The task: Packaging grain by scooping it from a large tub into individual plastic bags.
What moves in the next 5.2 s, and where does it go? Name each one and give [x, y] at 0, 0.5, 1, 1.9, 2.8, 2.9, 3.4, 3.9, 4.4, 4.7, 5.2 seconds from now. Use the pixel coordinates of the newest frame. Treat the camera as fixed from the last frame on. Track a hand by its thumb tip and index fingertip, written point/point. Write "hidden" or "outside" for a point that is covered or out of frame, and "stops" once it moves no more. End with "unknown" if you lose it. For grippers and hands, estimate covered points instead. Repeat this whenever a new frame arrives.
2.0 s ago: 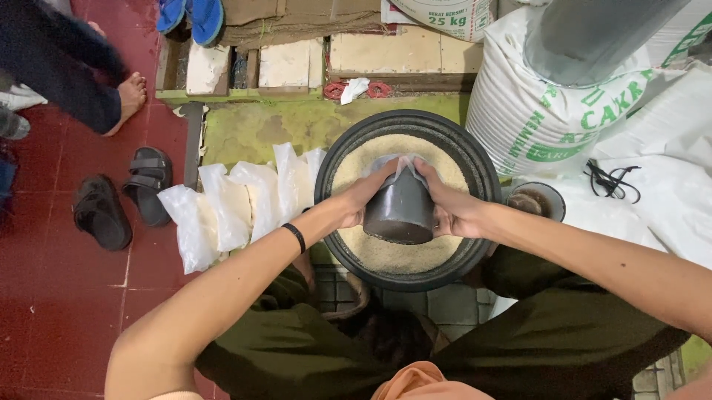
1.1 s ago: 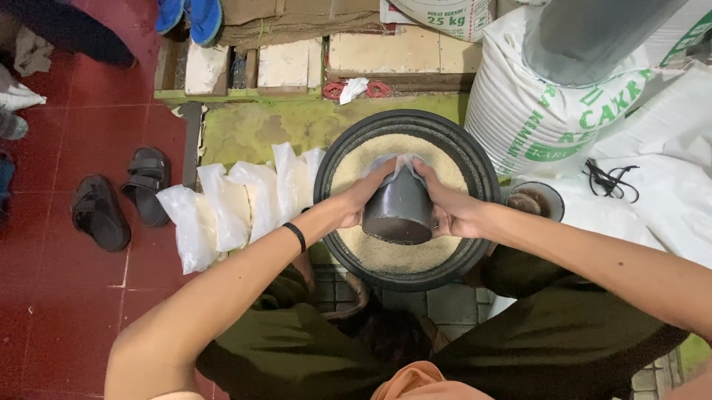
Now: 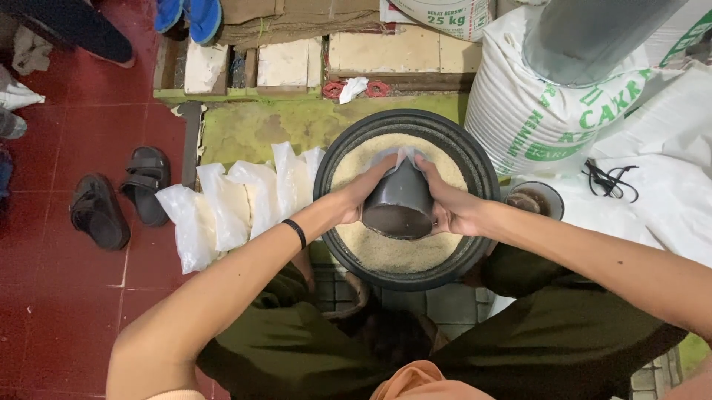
dark cylindrical measuring cup: [399, 203] [399, 202] [400, 199] [407, 187] [424, 164] [431, 167] [457, 134] [422, 186] [422, 177] stops
translucent plastic bag: [400, 157] [400, 155] [402, 152] [406, 134] [375, 140] [379, 142] [383, 155] [380, 153] [382, 153] [383, 153] [387, 146]
left hand: [412, 150]/[398, 178] [406, 150]/[396, 178] [406, 149]/[394, 176] [400, 135]/[393, 172] [373, 140]/[382, 172] [372, 142]/[382, 168] [358, 132]/[366, 164] [341, 127]/[354, 149] [344, 127]/[356, 146] [357, 138]/[361, 151] [363, 154]/[355, 155]
right hand: [410, 151]/[405, 195] [413, 145]/[400, 197] [419, 143]/[401, 196] [414, 142]/[406, 176] [439, 119]/[417, 159] [443, 118]/[420, 157] [487, 90]/[439, 125] [434, 197]/[444, 178] [421, 197]/[457, 181] [421, 200]/[458, 183] [417, 205]/[454, 186]

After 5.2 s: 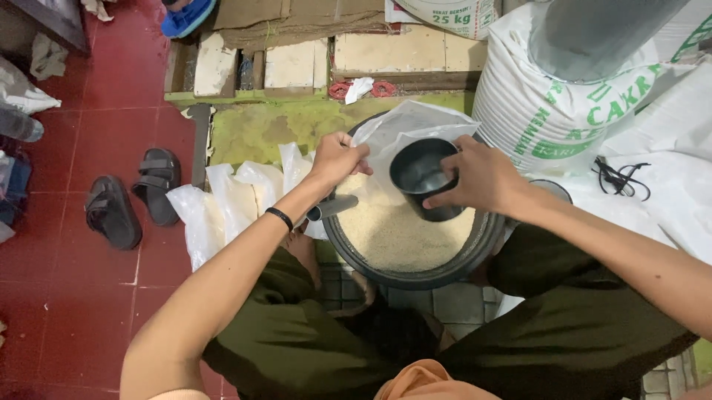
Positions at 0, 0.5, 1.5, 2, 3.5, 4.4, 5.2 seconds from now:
dark cylindrical measuring cup: [427, 178] [434, 162] [669, 271] [634, 282] hidden hidden hidden
translucent plastic bag: [392, 144] [385, 153] [415, 150] [414, 153] [409, 153] stops
left hand: [368, 153]/[360, 153] [359, 138]/[361, 140] [361, 147]/[376, 149] [357, 140]/[371, 137] [361, 148]/[372, 141] [344, 125]/[370, 121] [344, 118]/[367, 121]
right hand: [422, 203]/[459, 184] [436, 194]/[471, 175] [682, 277]/[682, 284] [626, 285]/[651, 299] [446, 186]/[437, 149] [459, 151]/[478, 159] [463, 154]/[479, 154]

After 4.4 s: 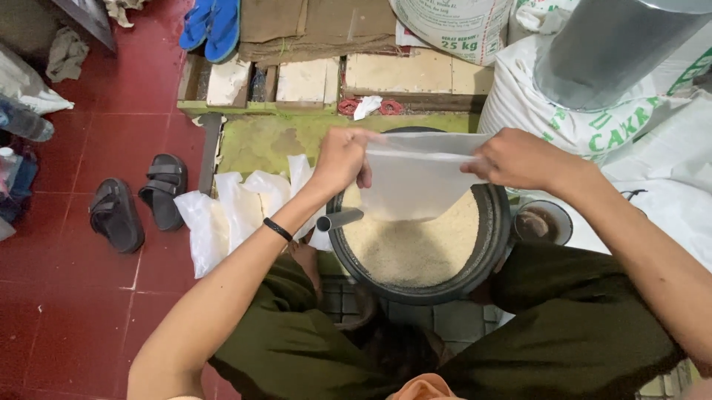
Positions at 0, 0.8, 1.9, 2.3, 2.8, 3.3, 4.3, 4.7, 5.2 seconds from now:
translucent plastic bag: [415, 177] [416, 173] [418, 172] [419, 171] [423, 166] [418, 164] [419, 180] [419, 190] [408, 196]
left hand: [361, 142]/[385, 140] [361, 135]/[382, 139] [360, 146]/[375, 149] [366, 141]/[381, 142] [390, 177]/[383, 162] [368, 164]/[369, 170] [376, 168]/[369, 164] [375, 167]/[381, 164] [380, 167]/[381, 165]
right hand: [470, 172]/[488, 181] [472, 175]/[488, 175] [481, 177]/[480, 160] [465, 161]/[478, 167] [462, 164]/[467, 156] [463, 155]/[465, 162] [476, 162]/[477, 154] [487, 170]/[484, 164] [424, 199]/[427, 168]

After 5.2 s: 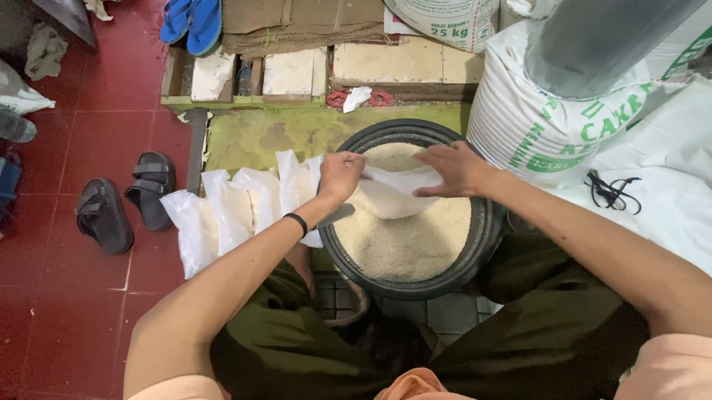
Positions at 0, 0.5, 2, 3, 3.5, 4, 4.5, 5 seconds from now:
left hand: [367, 163]/[369, 160] [357, 156]/[360, 155] [382, 175]/[378, 175] [369, 182]/[368, 185] [363, 187]/[352, 185] [359, 168]/[363, 180] [360, 166]/[362, 179] [361, 176]/[356, 190]
right hand: [413, 194]/[416, 162] [437, 179]/[443, 173] [449, 182]/[451, 180] [439, 187]/[442, 186] [442, 200]/[445, 185] [445, 176]/[447, 180] [451, 167]/[451, 180] [446, 178]/[453, 180]

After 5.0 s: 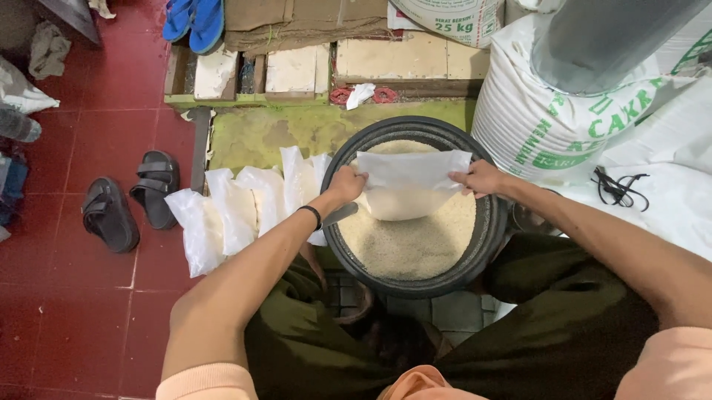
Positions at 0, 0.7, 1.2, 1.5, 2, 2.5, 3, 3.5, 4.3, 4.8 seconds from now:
translucent plastic bag: [407, 183] [400, 193] [405, 198] [406, 199] [404, 201] [405, 201] [405, 201] [405, 201] [408, 201] [411, 201]
left hand: [364, 174]/[359, 188] [363, 186]/[343, 156] [384, 216]/[383, 179] [387, 221]/[389, 183] [387, 213]/[383, 202] [383, 209]/[385, 205] [384, 209]/[385, 211] [382, 208]/[384, 212] [387, 207]/[387, 209] [411, 224]/[406, 194]
right hand: [449, 175]/[456, 177] [424, 214]/[425, 173] [436, 212]/[432, 187] [422, 216]/[424, 189] [425, 208]/[428, 201] [425, 202]/[431, 205] [425, 202]/[430, 206] [425, 202]/[430, 207] [428, 203]/[437, 205] [430, 195]/[437, 202]

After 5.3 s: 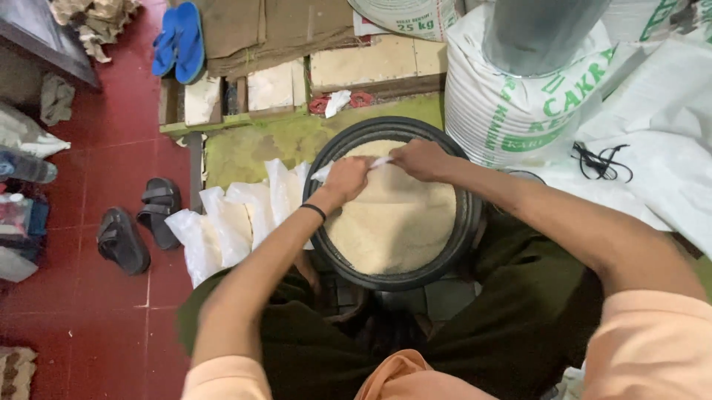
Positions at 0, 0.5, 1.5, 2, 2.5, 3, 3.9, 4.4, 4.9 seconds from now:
translucent plastic bag: [376, 180] [369, 138] [362, 125] [332, 109] [341, 102] [331, 113] [314, 117] [260, 111] [184, 269]
left hand: [367, 167]/[371, 172] [335, 130]/[346, 127] [322, 117]/[324, 136] [298, 102]/[323, 114] [309, 103]/[326, 92] [292, 106]/[314, 102] [285, 110]/[293, 86] [220, 97]/[233, 86] [158, 270]/[176, 293]
right hand: [394, 156]/[403, 166] [399, 85]/[377, 84] [416, 109]/[410, 123] [368, 101]/[317, 110] [331, 167]/[320, 176] [406, 62]/[366, 93] [388, 74]/[342, 105] [354, 125]/[334, 165] [414, 133]/[412, 156]

